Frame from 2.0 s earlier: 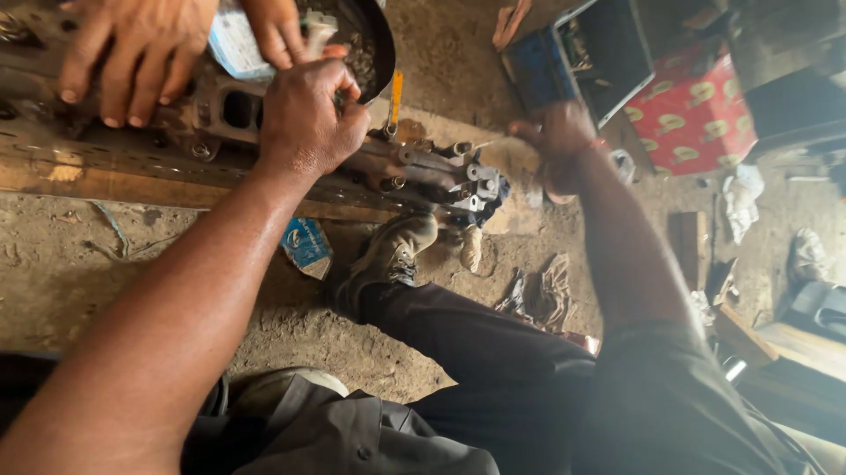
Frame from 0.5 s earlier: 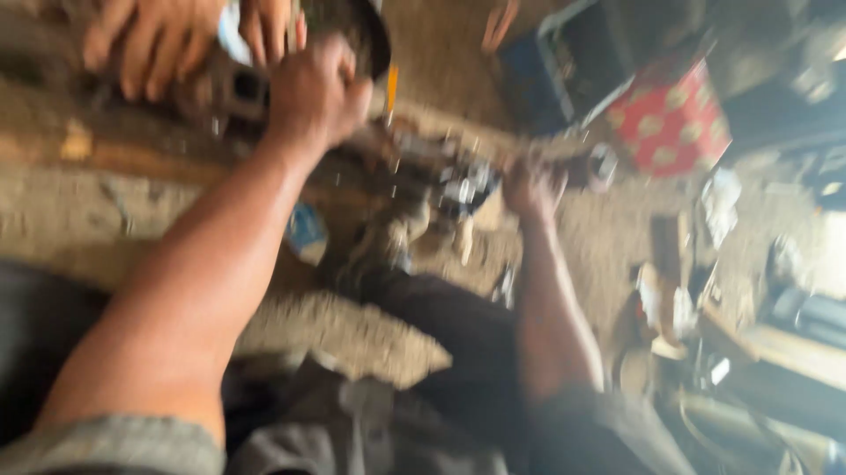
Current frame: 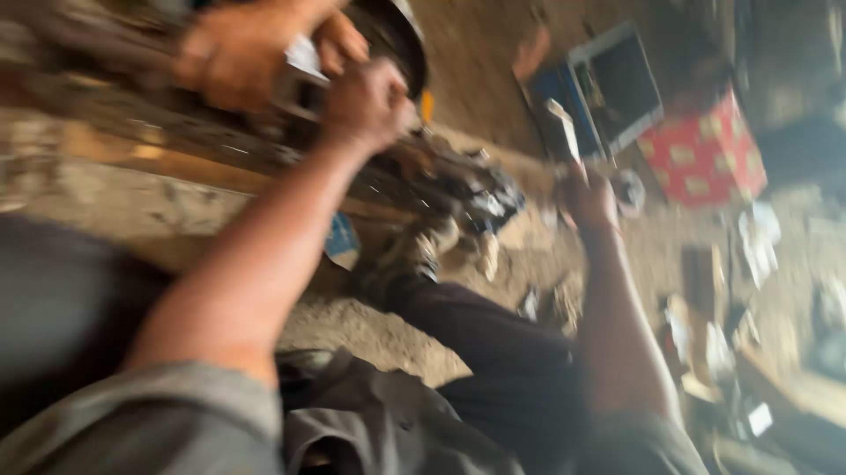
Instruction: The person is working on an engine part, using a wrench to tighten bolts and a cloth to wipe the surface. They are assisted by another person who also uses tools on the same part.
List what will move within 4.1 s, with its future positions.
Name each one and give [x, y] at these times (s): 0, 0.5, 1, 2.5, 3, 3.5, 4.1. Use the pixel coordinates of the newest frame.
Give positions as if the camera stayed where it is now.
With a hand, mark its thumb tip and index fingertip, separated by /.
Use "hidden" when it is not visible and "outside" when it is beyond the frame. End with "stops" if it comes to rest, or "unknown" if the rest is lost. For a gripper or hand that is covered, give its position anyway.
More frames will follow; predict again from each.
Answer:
metal wrench: [568, 135] [666, 126] [526, 209] hidden hidden hidden hidden
dark navy cloth: [502, 211] [502, 211] [502, 211] hidden [457, 30] [468, 77] [478, 118]
left hand: [402, 92]/[395, 88] [410, 84]/[407, 83] [368, 105]/[358, 109] [597, 139]/[608, 63] unknown
right hand: [570, 161]/[562, 175] [704, 186]/[719, 182] [529, 219]/[528, 223] [561, 75]/[563, 33] [549, 133]/[435, 37] [601, 59]/[605, 36] [507, 152]/[464, 91]

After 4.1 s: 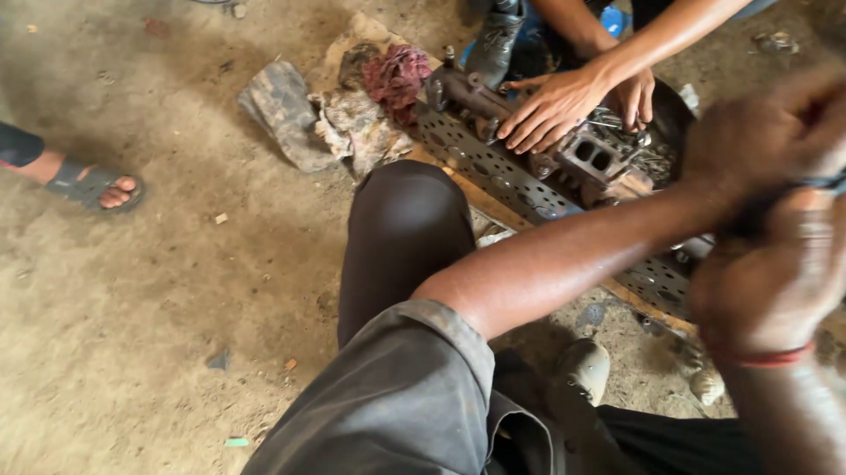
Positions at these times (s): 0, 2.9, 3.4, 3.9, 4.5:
dark navy cloth: [773, 205] hidden hidden hidden [651, 244]
right hand: [824, 219]/[781, 162] [767, 207]/[809, 202] [740, 232]/[740, 242] [792, 167]/[804, 174] [750, 214]/[778, 154]

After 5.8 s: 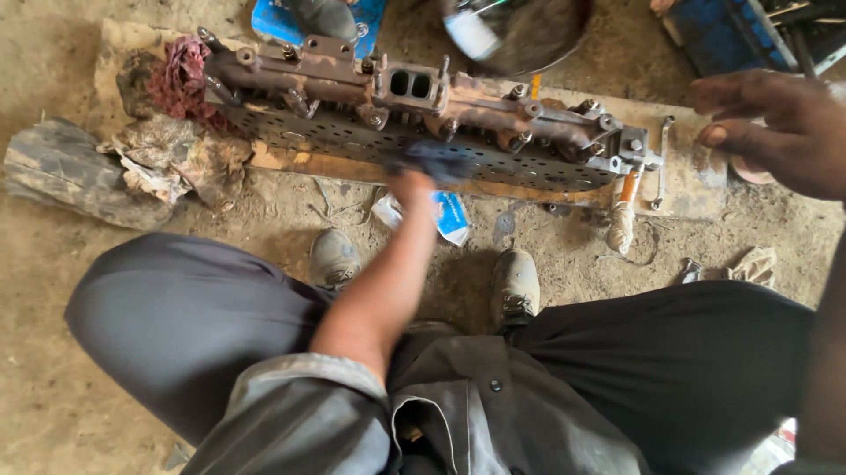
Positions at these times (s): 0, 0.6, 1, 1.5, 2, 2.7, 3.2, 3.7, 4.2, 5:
dark navy cloth: [434, 161] [369, 153] [505, 177] [656, 144] [620, 110] [370, 42] [490, 59] [480, 48] outside [273, 113]
left hand: [398, 151]/[401, 157] [324, 143]/[347, 154] [449, 157]/[476, 145] [627, 129]/[649, 121] [524, 74]/[567, 75] [353, 13]/[375, 17] [479, 35]/[479, 24] [467, 21]/[461, 10] outside [328, 65]/[316, 48]
right hand: [712, 133]/[708, 100] [774, 151]/[762, 114] [782, 163]/[766, 126] [665, 186]/[682, 87] outside/[655, 15] [597, 84]/[607, 51] [565, 128]/[566, 93] [568, 122]/[565, 90] [595, 97]/[584, 63] [552, 149]/[542, 105]

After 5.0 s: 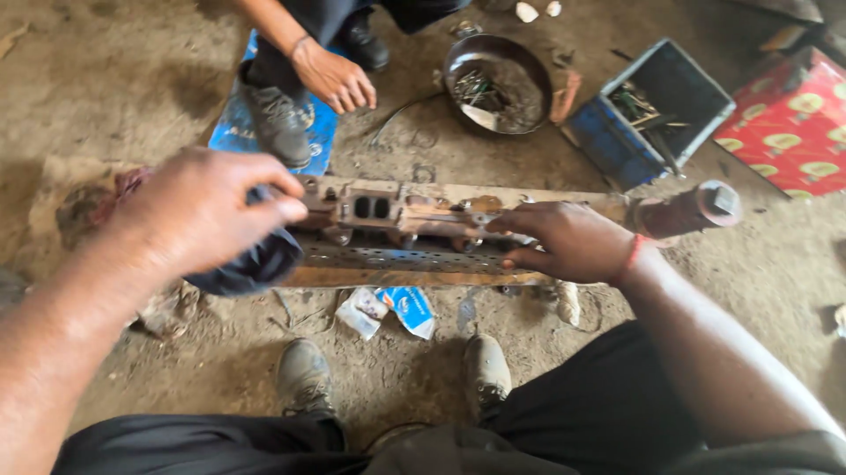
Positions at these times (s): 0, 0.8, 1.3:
dark navy cloth: [247, 260] [143, 212] [109, 209]
left hand: [301, 213]/[287, 197] [129, 166]/[129, 158] [76, 151]/[59, 153]
right hand: [505, 264]/[490, 226] [527, 235]/[521, 202] [478, 247]/[461, 216]

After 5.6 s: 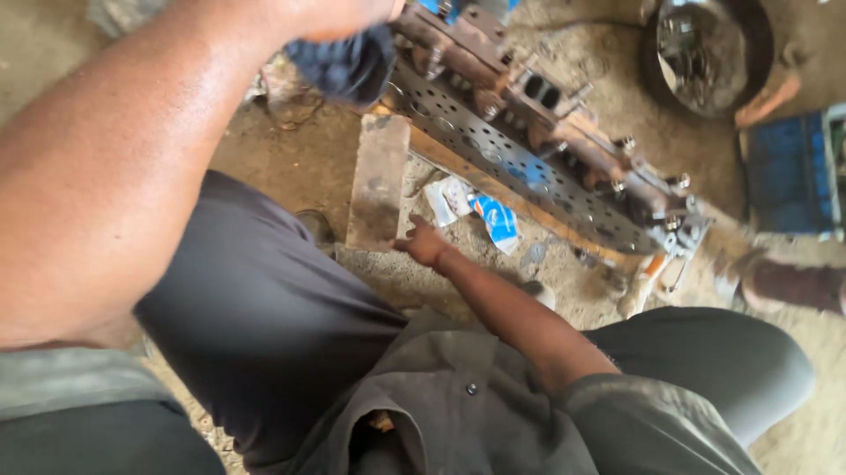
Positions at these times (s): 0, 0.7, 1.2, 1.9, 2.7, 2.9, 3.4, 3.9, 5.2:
dark navy cloth: [344, 63] [261, 115] [218, 163] [300, 173] [330, 253] [420, 254] [579, 291] [663, 311] [473, 308]
flat grey-brown wooden block: [378, 182] [354, 193] [335, 178] [346, 172] stops
thick tan wooden block: hidden hidden hidden hidden hidden hidden hidden [628, 299] [475, 298]
round metal can: hidden hidden [402, 352] [374, 405] [353, 439] hidden hidden hidden hidden
left hand: [385, 36]/[376, 25] [308, 83]/[305, 68] [261, 124]/[258, 104] [356, 132]/[338, 135] [387, 217]/[384, 192] unknown
right hand: [376, 241]/[407, 203] [321, 243]/[350, 213] [354, 204]/[364, 206] [408, 425]/[384, 420] [373, 311]/[372, 284] [516, 229]/[465, 152] outside [633, 305]/[691, 251] [459, 293]/[512, 276]

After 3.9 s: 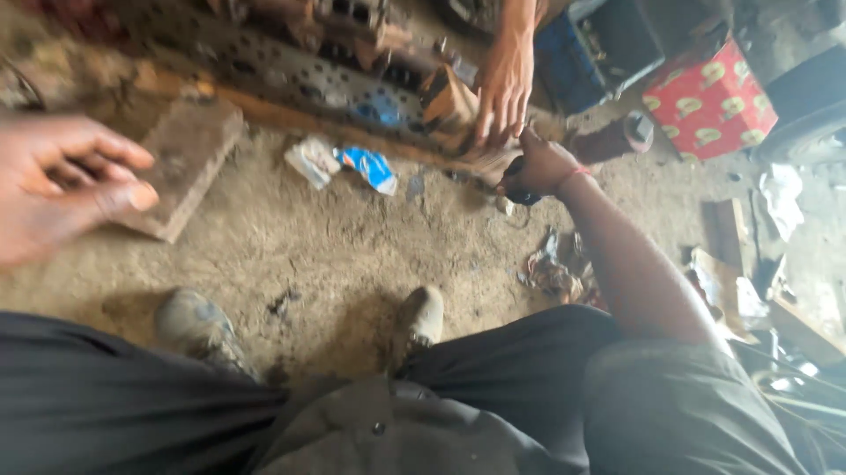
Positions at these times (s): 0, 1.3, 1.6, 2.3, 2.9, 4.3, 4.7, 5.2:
dark navy cloth: [520, 182] [379, 258] [384, 253] [426, 148] outside [342, 133] [319, 187] [309, 187]
engine cylinder head with manifold: [317, 59] [317, 59] [317, 59] [317, 59] [305, 9] [304, 91] [313, 100] [315, 102]
thick tan wooden block: [469, 125] [367, 221] [383, 220] [366, 199] stops
left hand: [148, 196]/[143, 159] [214, 183]/[201, 149] [168, 202]/[154, 165] [178, 195]/[171, 167] [178, 228]/[91, 160] [217, 223]/[121, 215] [206, 225]/[131, 213] [155, 198]/[121, 208]
right hand: [498, 186]/[519, 128] [360, 247]/[401, 216] [367, 237]/[423, 208] [422, 123]/[426, 95] outside [341, 133]/[350, 122] [323, 186]/[322, 173] [313, 200]/[313, 179]

